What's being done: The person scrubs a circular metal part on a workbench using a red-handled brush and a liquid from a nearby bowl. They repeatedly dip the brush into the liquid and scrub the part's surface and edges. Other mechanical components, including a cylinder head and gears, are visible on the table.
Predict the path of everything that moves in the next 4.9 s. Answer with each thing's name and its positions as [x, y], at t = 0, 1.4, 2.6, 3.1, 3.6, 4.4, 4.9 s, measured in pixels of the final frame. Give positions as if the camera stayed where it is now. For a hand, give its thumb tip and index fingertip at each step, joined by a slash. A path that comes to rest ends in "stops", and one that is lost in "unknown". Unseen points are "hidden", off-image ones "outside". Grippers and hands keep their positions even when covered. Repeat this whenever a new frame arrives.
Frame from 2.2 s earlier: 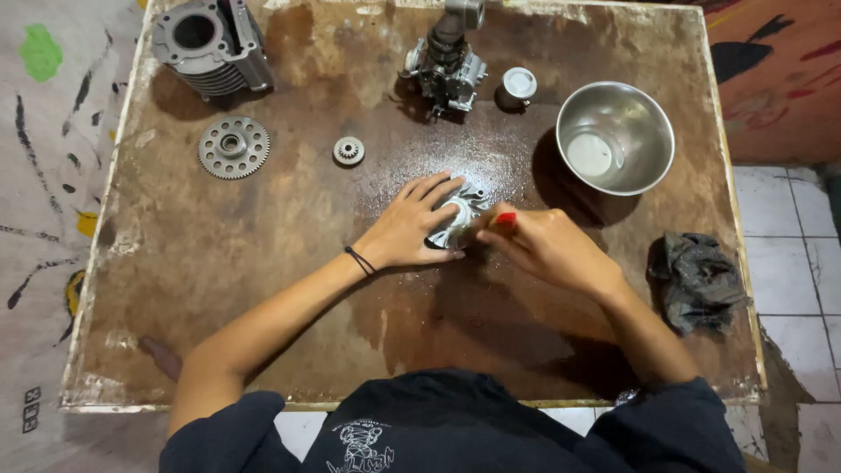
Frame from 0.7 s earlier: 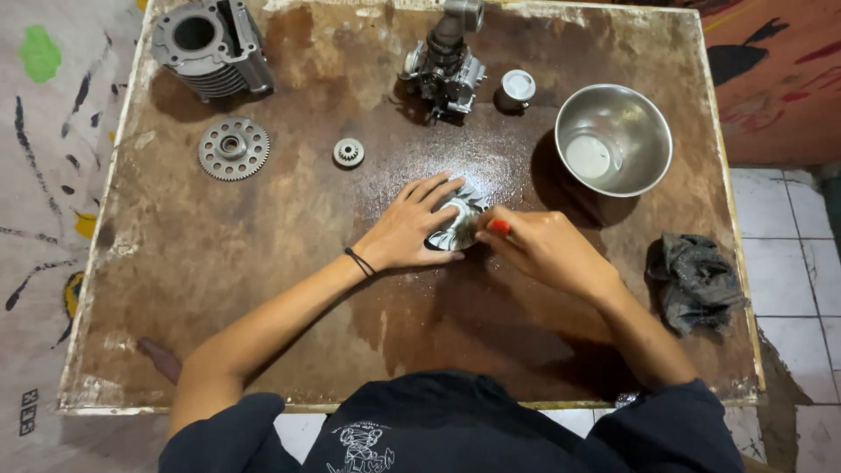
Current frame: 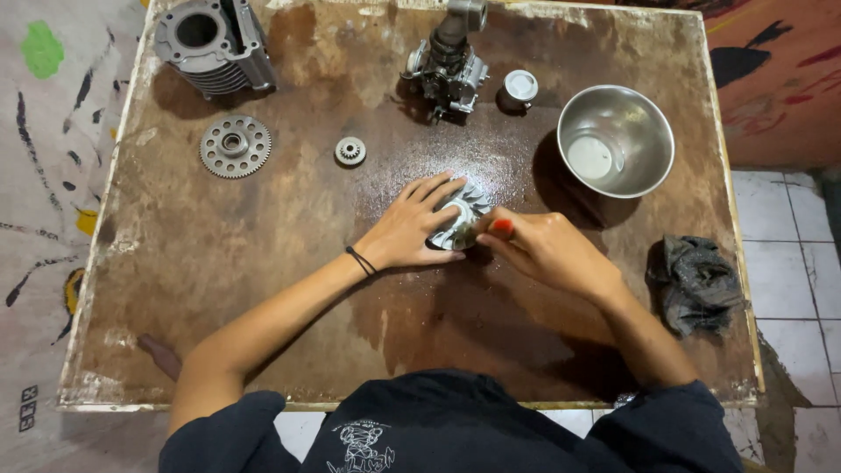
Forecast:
red-tipped brush: [484, 229] [494, 210] [487, 219] [487, 245] [488, 226] [482, 252] [489, 214]
right hand: [484, 246]/[487, 231] [493, 225]/[497, 211] [497, 241]/[489, 220] [489, 264]/[491, 248] [488, 242]/[488, 229] [488, 268]/[481, 255] [491, 228]/[492, 212]

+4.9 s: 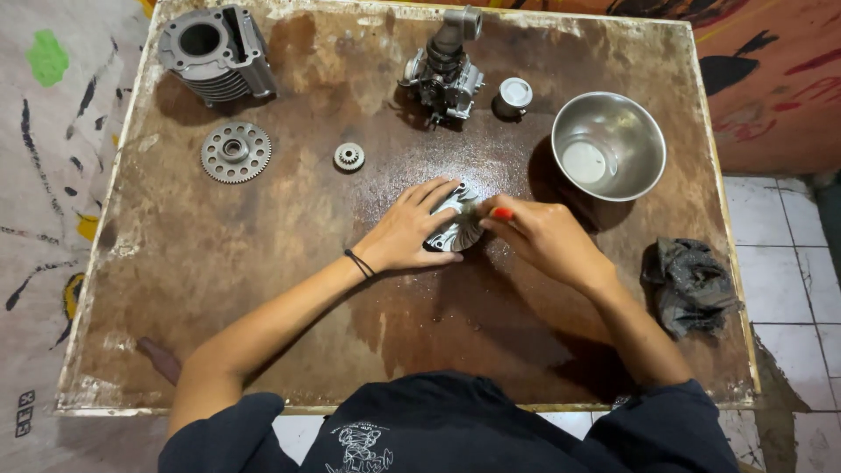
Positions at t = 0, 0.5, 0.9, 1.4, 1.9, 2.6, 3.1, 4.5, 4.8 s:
round silver finned pulley disc: [452, 218] [454, 216] [444, 200] [447, 188] [442, 192] stops
red-tipped brush: [484, 214] [497, 220] [608, 173] [611, 146] [568, 131] [460, 183] [451, 209] [455, 157] [454, 143]
left hand: [456, 258]/[454, 212] [452, 251]/[450, 214] [449, 215]/[442, 195] [443, 167]/[427, 159] [450, 222]/[440, 158] [449, 231]/[439, 151] [443, 227]/[442, 152] [448, 232]/[427, 128] [447, 232]/[423, 125]
right hand: [486, 227]/[486, 212] [503, 235]/[497, 220] [602, 171]/[605, 161] [613, 141]/[616, 139] [556, 136]/[556, 126] [455, 194]/[457, 184] [449, 215]/[448, 202] [448, 165]/[446, 147] [449, 157]/[450, 145]

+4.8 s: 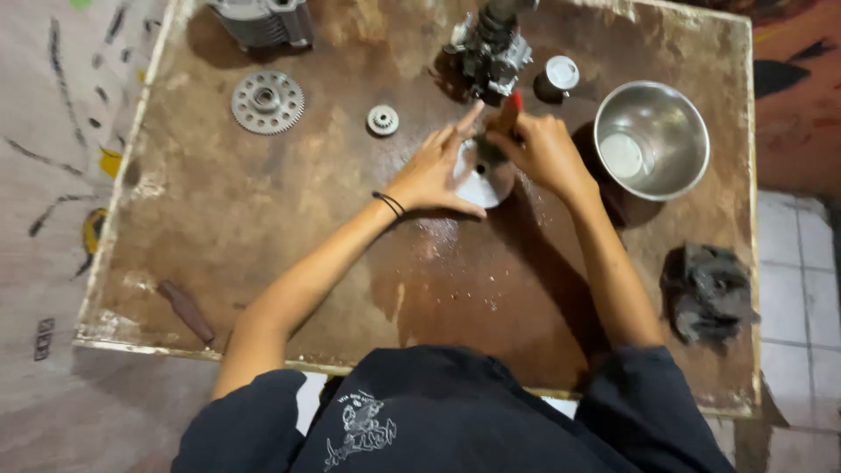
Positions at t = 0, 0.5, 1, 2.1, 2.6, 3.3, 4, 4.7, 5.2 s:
red-tipped brush: [502, 126] [480, 140] [473, 135] [475, 197] [515, 162] [494, 198] [498, 178] [479, 194] [483, 172]
left hand: [482, 218]/[474, 104] [475, 222]/[470, 108] [478, 216]/[465, 102] [478, 210]/[480, 112] stops
right hand: [494, 141]/[497, 128] [474, 155]/[475, 145] [471, 152]/[474, 140] [488, 211]/[466, 189] [506, 176]/[501, 158] [487, 211]/[479, 196] [487, 190]/[481, 176] [483, 206]/[468, 186] [481, 184]/[469, 169]

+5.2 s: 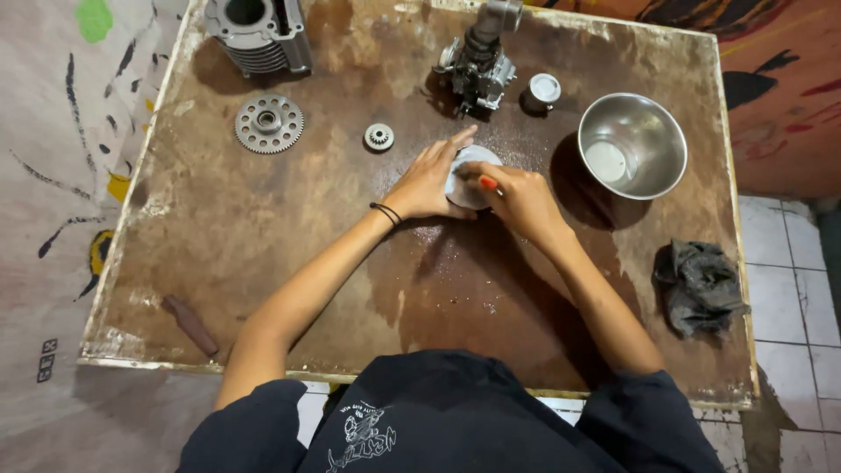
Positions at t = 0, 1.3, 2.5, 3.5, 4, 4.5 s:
red-tipped brush: [477, 177] [489, 178] [471, 178] [475, 133] [464, 137] [464, 150]
left hand: [471, 216]/[474, 127] [473, 217]/[475, 127] [473, 215]/[464, 121] [473, 222]/[461, 118] [472, 220]/[457, 115] [471, 222]/[455, 115]
right hand: [476, 188]/[464, 174] [480, 188]/[473, 175] [465, 196]/[464, 183] [470, 149]/[479, 133] [461, 159]/[460, 139] [465, 168]/[466, 155]

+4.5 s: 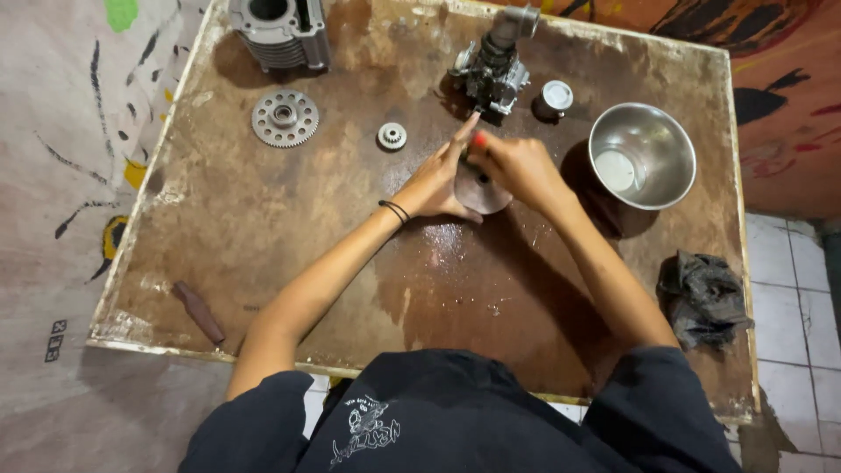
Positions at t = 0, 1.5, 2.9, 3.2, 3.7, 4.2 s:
red-tipped brush: [477, 148] [520, 150] [503, 171] [483, 194] [485, 174] [488, 159]
right hand: [478, 167]/[479, 154] [509, 163]/[510, 149] [494, 189]/[491, 174] [481, 208]/[473, 193] [482, 186]/[478, 175] [481, 175]/[482, 163]

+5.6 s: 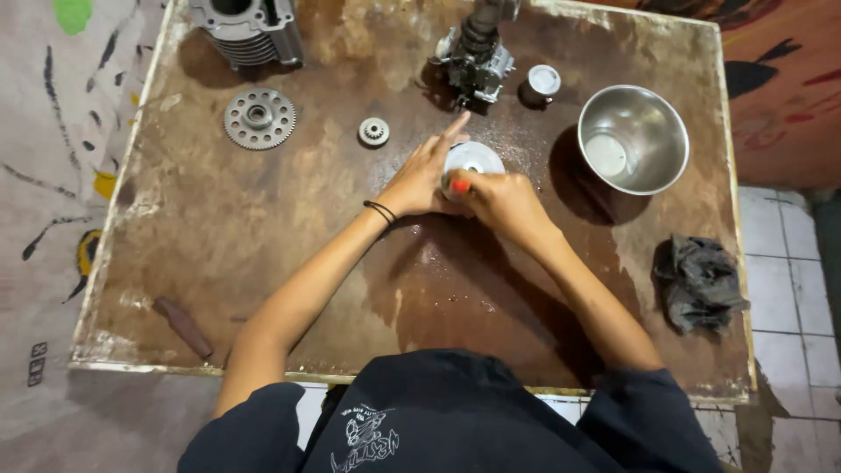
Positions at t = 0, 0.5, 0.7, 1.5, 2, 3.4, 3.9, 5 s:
red-tipped brush: [459, 181] [455, 194] [461, 183] [478, 167] [476, 148] [484, 153] [493, 166] [460, 135]
left hand: [468, 212]/[463, 111] [468, 206]/[461, 112] [471, 211]/[463, 110] [468, 214]/[462, 111] [468, 220]/[462, 114] [470, 222]/[464, 116] [468, 216]/[463, 115] [467, 224]/[441, 110]
right hand: [458, 194]/[456, 184] [463, 204]/[453, 187] [462, 199]/[456, 184] [477, 183]/[473, 168] [477, 160]/[475, 144] [479, 160]/[480, 146] [485, 176]/[486, 161] [459, 155]/[464, 144]

